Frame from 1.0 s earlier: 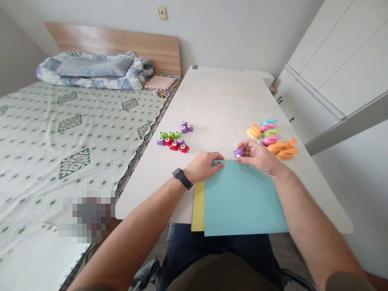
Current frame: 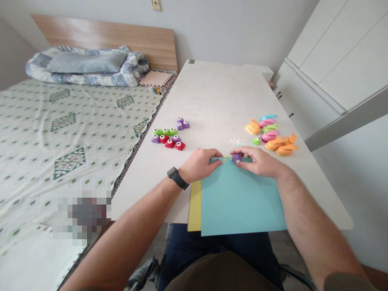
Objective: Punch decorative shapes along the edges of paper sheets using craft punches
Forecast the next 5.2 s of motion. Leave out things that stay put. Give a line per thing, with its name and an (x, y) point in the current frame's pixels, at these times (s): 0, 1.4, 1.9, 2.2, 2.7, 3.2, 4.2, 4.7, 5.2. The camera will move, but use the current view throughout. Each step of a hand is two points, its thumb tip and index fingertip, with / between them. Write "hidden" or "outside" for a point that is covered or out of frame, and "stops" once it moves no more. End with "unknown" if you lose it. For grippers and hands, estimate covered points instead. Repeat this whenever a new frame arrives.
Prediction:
left hand: (220, 162)/(223, 159) (220, 162)/(224, 159) (220, 161)/(224, 159) (220, 162)/(224, 159) (221, 162)/(224, 160) (224, 163)/(225, 157) (242, 170)/(235, 159) stops

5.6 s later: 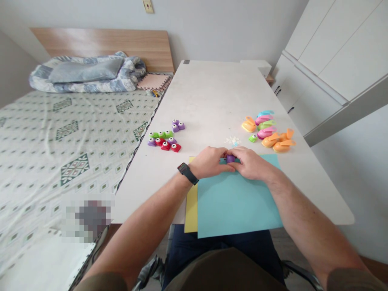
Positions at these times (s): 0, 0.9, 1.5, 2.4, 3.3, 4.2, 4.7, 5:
left hand: (236, 170)/(231, 159) (236, 171)/(229, 161) (235, 170)/(230, 159) (234, 171)/(230, 159) (231, 169)/(229, 157) (230, 166)/(229, 160) (229, 166)/(230, 159) (228, 170)/(230, 159)

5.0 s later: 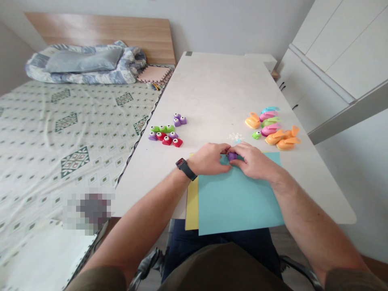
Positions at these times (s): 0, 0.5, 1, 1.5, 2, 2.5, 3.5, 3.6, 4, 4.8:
left hand: (231, 166)/(233, 156) (237, 167)/(231, 158) (237, 167)/(231, 158) (236, 167)/(232, 159) (237, 167)/(232, 158) (236, 168)/(233, 157) (223, 160)/(228, 153) (223, 160)/(228, 153) (222, 159)/(228, 154) (234, 170)/(231, 155)

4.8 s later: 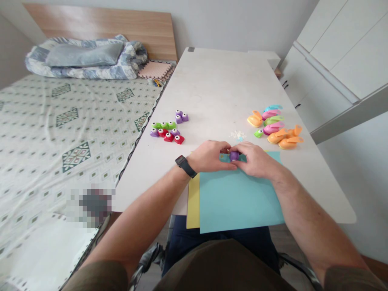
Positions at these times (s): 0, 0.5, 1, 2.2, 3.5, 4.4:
left hand: (236, 168)/(234, 153) (237, 167)/(233, 155) (238, 167)/(232, 156) (237, 167)/(232, 157) (235, 165)/(235, 151) (223, 157)/(230, 150)

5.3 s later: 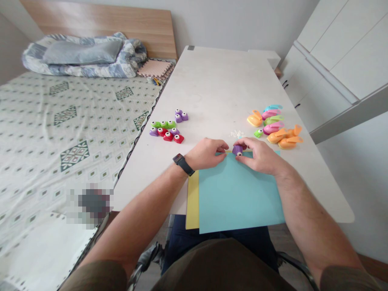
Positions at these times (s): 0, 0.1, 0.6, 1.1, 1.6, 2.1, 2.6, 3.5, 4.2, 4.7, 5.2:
left hand: (224, 155)/(230, 150) (224, 155)/(230, 150) (225, 155)/(231, 150) (225, 155)/(232, 150) (225, 156)/(232, 150) (225, 156)/(232, 150) (236, 168)/(233, 151) (226, 155)/(228, 157) (230, 157)/(228, 157) (238, 168)/(233, 152) (239, 169)/(233, 155)
right hand: (239, 158)/(234, 148) (239, 159)/(234, 149) (236, 162)/(231, 152) (234, 161)/(231, 151) (234, 162)/(232, 154) (233, 162)/(232, 155) (234, 161)/(232, 156) (233, 161)/(231, 156) (233, 161)/(231, 156) (235, 161)/(229, 155) (235, 161)/(232, 158)

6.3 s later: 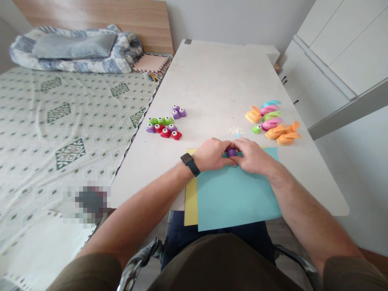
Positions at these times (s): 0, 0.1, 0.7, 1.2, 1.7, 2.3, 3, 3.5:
small purple craft punch: (232, 152) (232, 152) (232, 152) (232, 152) (234, 150) (241, 136) (247, 130) (266, 111)
left hand: (236, 163)/(230, 152) (235, 163)/(229, 153) (235, 164)/(231, 152) (236, 165)/(233, 150) (229, 160)/(231, 145) (224, 154)/(227, 149) stops
right hand: (232, 158)/(231, 154) (231, 158)/(230, 154) (230, 159)/(228, 153) (231, 158)/(229, 153) (234, 157)/(230, 149) (239, 137)/(238, 133) (256, 122)/(242, 129) (261, 116)/(265, 109)

